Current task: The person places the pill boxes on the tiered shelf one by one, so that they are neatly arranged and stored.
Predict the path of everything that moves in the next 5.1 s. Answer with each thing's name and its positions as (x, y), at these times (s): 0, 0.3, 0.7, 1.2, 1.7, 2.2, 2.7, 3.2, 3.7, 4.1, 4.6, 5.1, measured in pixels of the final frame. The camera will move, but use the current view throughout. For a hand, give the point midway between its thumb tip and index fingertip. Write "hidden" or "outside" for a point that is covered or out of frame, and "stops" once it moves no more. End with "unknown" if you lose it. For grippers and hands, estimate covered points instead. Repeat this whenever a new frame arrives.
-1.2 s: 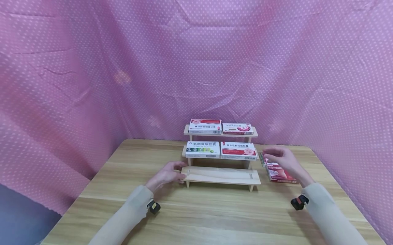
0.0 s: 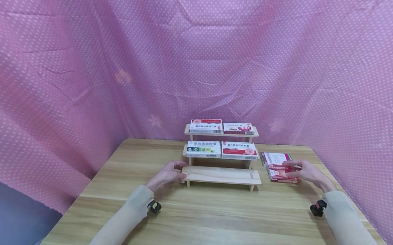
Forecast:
red pill box: (283, 173) (283, 173) (279, 174) (278, 175) (280, 171) (275, 175) (263, 175) (253, 176) (246, 176) (236, 176) (228, 174) (215, 174)
right hand: (280, 169) (281, 172) (280, 177) (281, 179) (284, 174) (282, 177) (271, 176) (261, 179) (255, 179) (244, 178) (235, 176) (222, 175)

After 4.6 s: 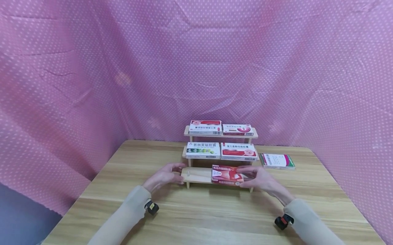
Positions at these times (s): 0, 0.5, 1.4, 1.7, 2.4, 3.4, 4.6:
red pill box: (228, 175) (215, 175) (201, 173) stops
right hand: (235, 178) (222, 176) (207, 175) (206, 175) (206, 175) (232, 177) (263, 169)

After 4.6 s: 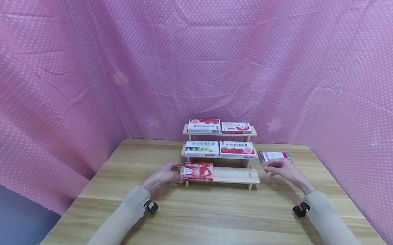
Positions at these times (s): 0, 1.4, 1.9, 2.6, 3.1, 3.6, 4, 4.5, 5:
white, green and magenta pill box: (276, 159) (274, 162) (275, 167) (276, 173) (264, 176) (248, 175) (239, 173) stops
right hand: (262, 167) (274, 166) (279, 172) (283, 176) (273, 178) (257, 177) (248, 175) (244, 175) (244, 176)

